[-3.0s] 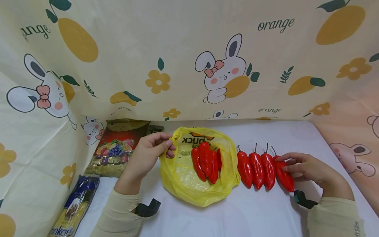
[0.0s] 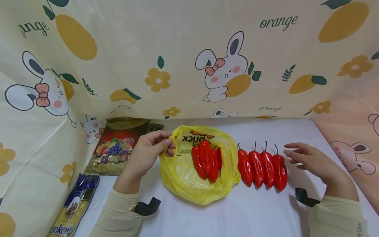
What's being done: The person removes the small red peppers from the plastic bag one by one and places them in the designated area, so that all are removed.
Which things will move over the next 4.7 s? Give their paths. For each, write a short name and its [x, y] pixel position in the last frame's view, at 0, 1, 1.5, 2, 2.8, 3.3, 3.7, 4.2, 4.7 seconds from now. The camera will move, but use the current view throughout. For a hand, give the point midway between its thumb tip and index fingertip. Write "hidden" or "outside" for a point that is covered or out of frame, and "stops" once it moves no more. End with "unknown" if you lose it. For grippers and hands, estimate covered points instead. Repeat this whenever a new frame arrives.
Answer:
small red pepper: [206, 157] [206, 157] [206, 157] [206, 158] [203, 157] [197, 157] [194, 156] [194, 157] [198, 161]
right hand: [287, 151] [239, 143] [213, 151] [205, 150] [201, 155] [197, 156] [197, 153] [195, 152] [198, 156]

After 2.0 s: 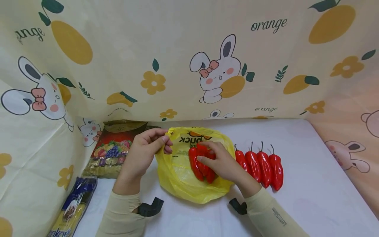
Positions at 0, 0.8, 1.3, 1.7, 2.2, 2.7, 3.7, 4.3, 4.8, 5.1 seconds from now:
small red pepper: [203, 159] [200, 158] [194, 158] [191, 158] [191, 158] [194, 162] [223, 149] [234, 144] [258, 137] [274, 136]
right hand: [201, 151] [198, 156] [194, 157] [194, 154] [192, 153] [195, 157] [228, 145] [239, 140] [263, 131] [281, 130]

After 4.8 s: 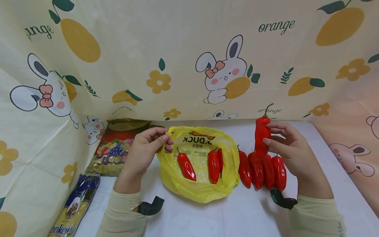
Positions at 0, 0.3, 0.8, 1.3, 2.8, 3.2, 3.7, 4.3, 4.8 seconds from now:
small red pepper: [262, 138] [279, 138] [292, 157] [296, 172] [291, 176] stops
right hand: [268, 132] [286, 131] [294, 148] [296, 163] [289, 148] [273, 146] [249, 141] [225, 143] [212, 152]

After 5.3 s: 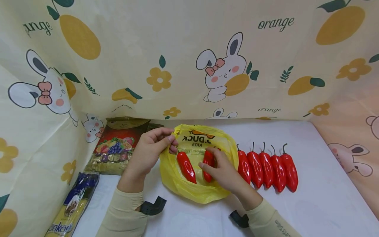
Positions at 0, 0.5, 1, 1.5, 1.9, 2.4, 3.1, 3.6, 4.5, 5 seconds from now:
small red pepper: [208, 164] [202, 162] [201, 168] [202, 168] [204, 164] [216, 154] [241, 142] [265, 137] [300, 149] [306, 166]
right hand: [206, 156] [201, 164] [203, 172] [201, 165] [205, 159] [218, 148] [245, 134] [270, 129] [301, 141] [303, 157]

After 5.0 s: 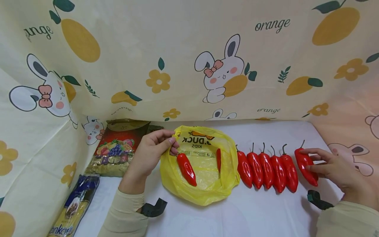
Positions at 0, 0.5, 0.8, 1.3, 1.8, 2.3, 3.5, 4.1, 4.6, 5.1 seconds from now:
small red pepper: [219, 160] [219, 160] [219, 160] [219, 160] [219, 160] [219, 160] [219, 160] [219, 160] [219, 160] [219, 152]
right hand: [303, 158] [300, 165] [300, 164] [305, 162] [307, 161] [311, 156] [257, 138] [220, 147] [201, 161] [202, 160]

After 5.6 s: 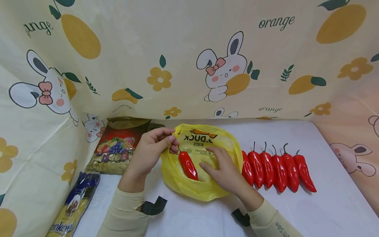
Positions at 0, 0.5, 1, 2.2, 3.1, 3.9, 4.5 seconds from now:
small red pepper: [217, 157] [212, 163] [201, 164] [206, 166] [205, 164] [204, 162] [205, 166]
right hand: [206, 155] [207, 156] [203, 164] [205, 165] [206, 160] [208, 156] [205, 169]

